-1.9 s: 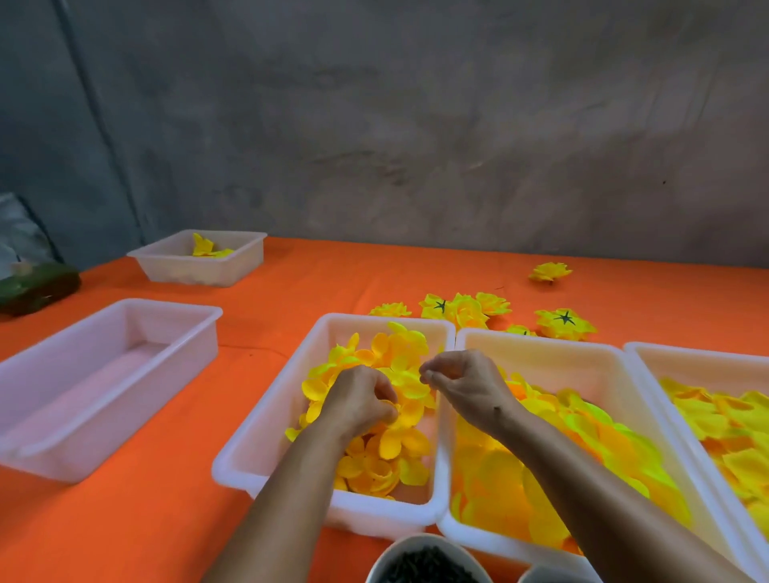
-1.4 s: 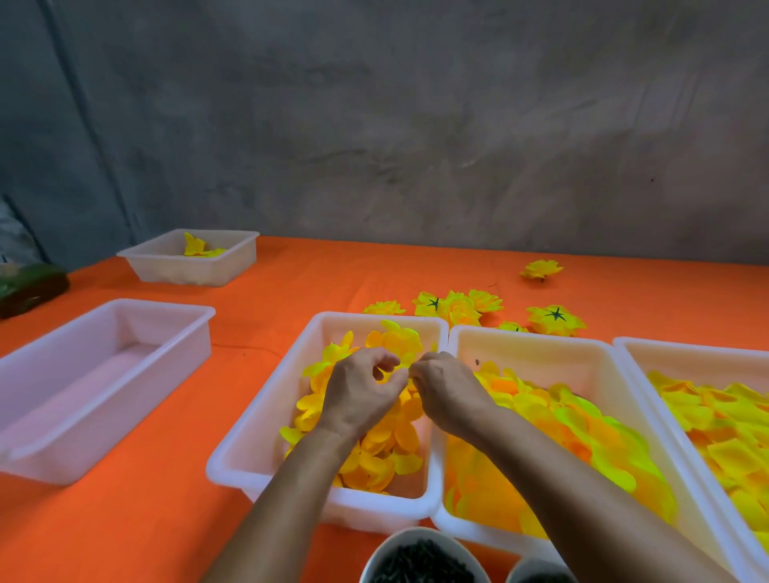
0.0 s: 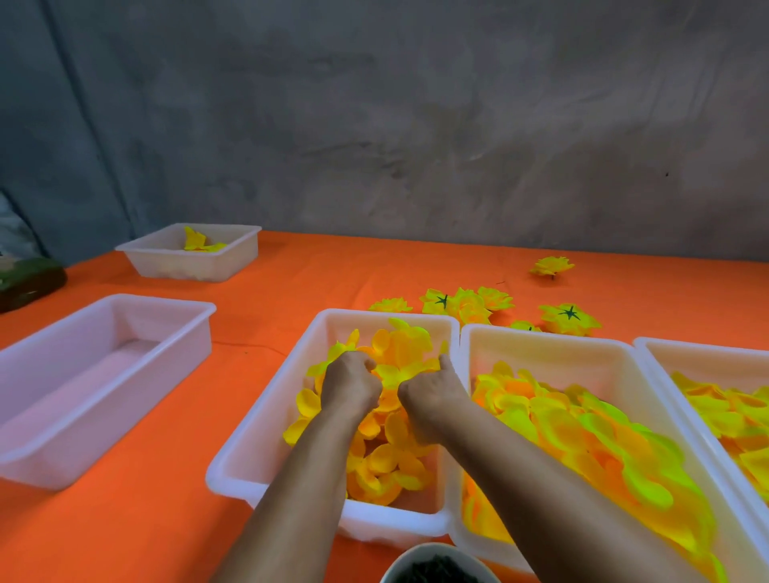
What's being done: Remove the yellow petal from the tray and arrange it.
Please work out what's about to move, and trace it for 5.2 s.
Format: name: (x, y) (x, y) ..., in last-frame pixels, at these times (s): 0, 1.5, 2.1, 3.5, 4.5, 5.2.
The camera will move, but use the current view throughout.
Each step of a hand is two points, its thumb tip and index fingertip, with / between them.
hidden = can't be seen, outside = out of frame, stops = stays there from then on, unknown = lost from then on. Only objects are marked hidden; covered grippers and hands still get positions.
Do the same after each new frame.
small yellow fabric petal piece: hidden (408, 363) (408, 353) (411, 367) (420, 376) (420, 362)
left hand: (369, 382)/(373, 363) (403, 336)/(404, 349) (409, 340)/(405, 347) (417, 353)/(423, 345) (415, 351)/(410, 358) (411, 347)/(407, 362)
right hand: (419, 401)/(411, 403) (419, 361)/(418, 369) (427, 347)/(429, 356) (429, 348)/(422, 359) (418, 356)/(417, 363) (422, 343)/(420, 347)

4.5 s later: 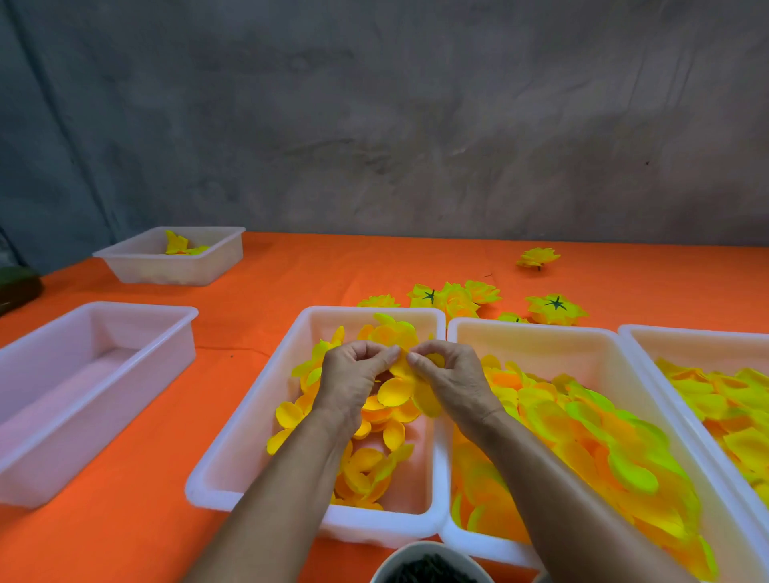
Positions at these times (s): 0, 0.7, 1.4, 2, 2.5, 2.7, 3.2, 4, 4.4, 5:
small yellow fabric petal piece: (406, 373) (406, 359) (400, 361) (394, 361) (387, 345) (383, 351) (392, 341) (411, 340) (401, 335) (389, 347)
left hand: (400, 348)/(396, 355) (397, 344)/(393, 359) (412, 352)/(403, 362) (406, 345)/(403, 344) (413, 359)/(404, 346) (411, 364)/(409, 351) (411, 351)/(407, 342) (399, 343)/(395, 359) (389, 340)/(385, 358) (395, 337)/(387, 338)
right hand: (404, 353)/(403, 360) (407, 339)/(406, 343) (411, 347)/(414, 346) (414, 342)/(412, 353) (407, 350)/(405, 361) (408, 353)/(405, 363) (417, 345)/(411, 354) (398, 359)/(406, 345) (393, 349)/(400, 354) (404, 357)/(394, 365)

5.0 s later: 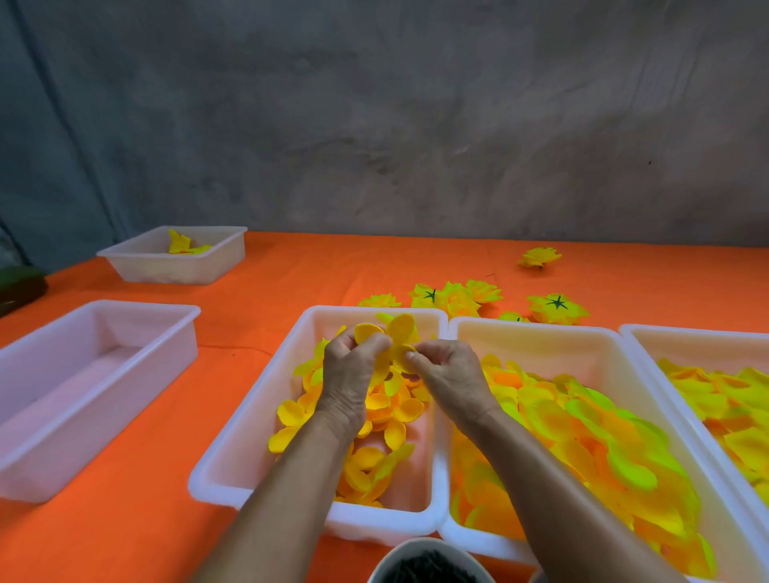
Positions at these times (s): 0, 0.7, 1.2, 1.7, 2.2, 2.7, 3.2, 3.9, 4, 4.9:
small yellow fabric petal piece: (389, 345) (404, 367) (399, 358) (399, 365) (394, 341) (404, 350) (402, 369) (400, 363) (403, 367) (385, 362)
left hand: (396, 335)/(388, 337) (406, 345)/(401, 346) (407, 335)/(402, 339) (399, 341)/(396, 341) (400, 323)/(395, 326) (399, 336)/(392, 324) (398, 346)/(400, 350) (398, 344)/(398, 345) (400, 345)/(401, 346) (378, 356)/(378, 349)
right hand: (404, 356)/(395, 363) (414, 350)/(404, 352) (410, 344)/(398, 347) (408, 341)/(400, 354) (415, 342)/(416, 357) (418, 333)/(413, 337) (411, 349)/(406, 354) (412, 353)/(411, 340) (417, 354)/(408, 345) (396, 353)/(396, 355)

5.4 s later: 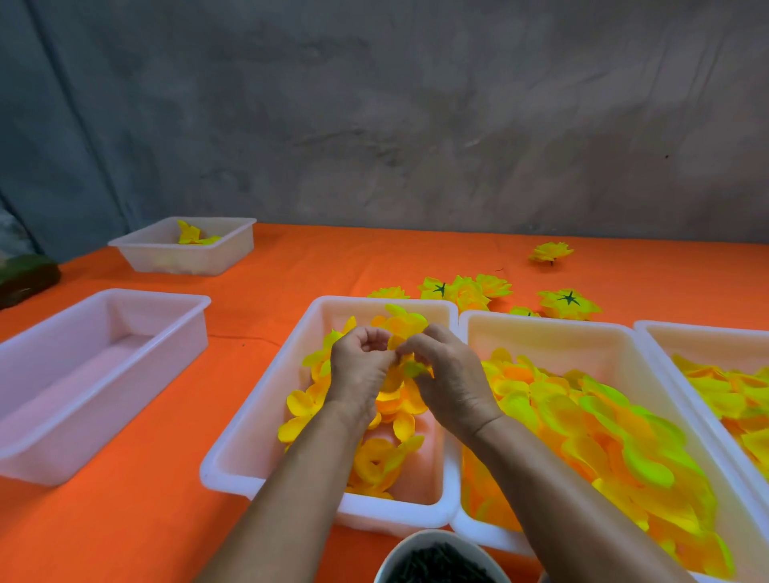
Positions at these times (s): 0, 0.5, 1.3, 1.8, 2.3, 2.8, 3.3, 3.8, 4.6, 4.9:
small yellow fabric petal piece: (401, 358) (401, 355) (391, 355) (403, 346) (414, 339) (425, 335) (416, 352) (408, 370) hidden hidden
small yellow fabric petal piece: hidden hidden hidden hidden (376, 331) (360, 340) hidden hidden hidden hidden
left hand: (400, 355)/(394, 340) (381, 342)/(377, 341) (363, 339)/(359, 343) (398, 340)/(392, 332) (358, 334)/(352, 330) (343, 345)/(339, 338) (425, 373)/(438, 327) (396, 358)/(399, 361) (377, 401)/(384, 368) (405, 361)/(407, 334)
right hand: (416, 364)/(399, 346) (417, 365)/(399, 349) (411, 364)/(395, 358) (402, 347)/(417, 347) (414, 353)/(415, 352) (427, 334)/(431, 339) (419, 340)/(430, 330) (464, 337)/(463, 341) (608, 313)/(604, 310) (627, 389)/(623, 369)

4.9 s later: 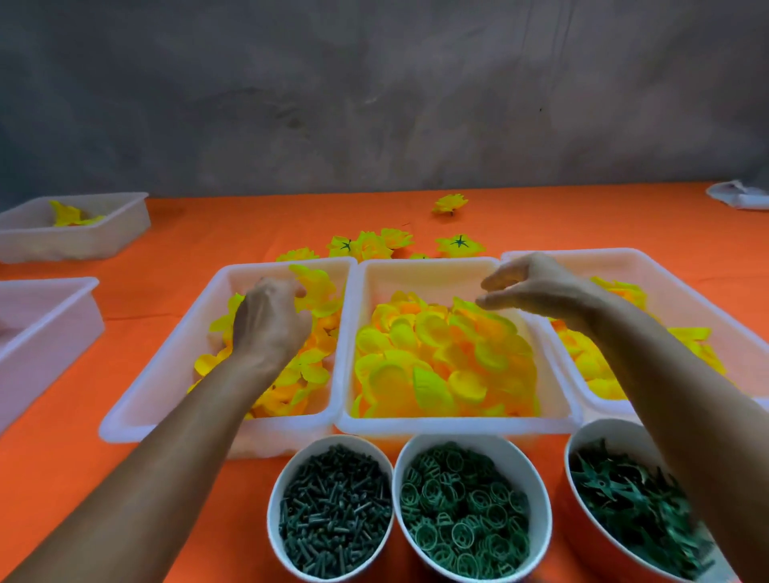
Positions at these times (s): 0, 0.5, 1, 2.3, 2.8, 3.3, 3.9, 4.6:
large yellow-green rounded petal piece: hidden (474, 320) (458, 313) (424, 306) (412, 314) (400, 298) (384, 285) (383, 284)
large yellow-green rounded petal stack: hidden (474, 303) (464, 287) (453, 258) (467, 259) (460, 258) (438, 294) (438, 294)
left hand: (300, 308)/(301, 284) (445, 365)/(455, 308) (436, 302)/(428, 316) (420, 279)/(416, 286) (408, 299)/(408, 295) (387, 273)/(384, 280) (358, 266)/(358, 266) (362, 263)/(359, 267)
right hand: (476, 302)/(477, 288) (482, 303)/(475, 296) (467, 293)/(464, 285) (443, 260)/(451, 262) (465, 261)/(474, 252) (433, 259)/(443, 263) (443, 262)/(437, 263) (433, 257)/(438, 251)

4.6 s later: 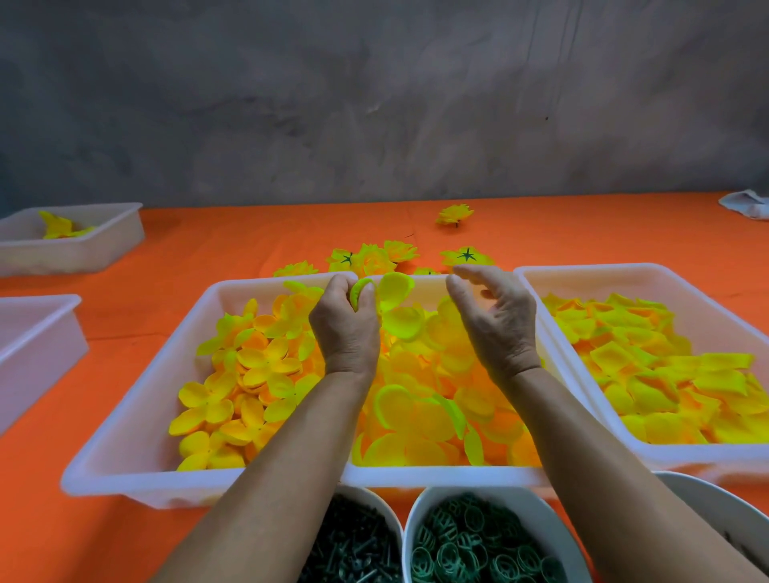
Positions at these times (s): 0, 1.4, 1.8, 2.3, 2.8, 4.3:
large yellow-green rounded petal piece: (387, 304) (397, 270) (393, 266) (429, 322) (428, 337) hidden
large yellow-green rounded petal piece: hidden (476, 333) (481, 297) (443, 340) (453, 341) hidden
left hand: (365, 282)/(361, 286) (379, 286)/(385, 287) (379, 281)/(387, 296) (429, 334)/(420, 318) (426, 354)/(426, 316) (620, 301)/(615, 295)
right hand: (443, 276)/(449, 269) (450, 337)/(474, 310) (489, 294)/(483, 292) (443, 331)/(446, 320) (466, 345)/(453, 330) (668, 307)/(661, 292)

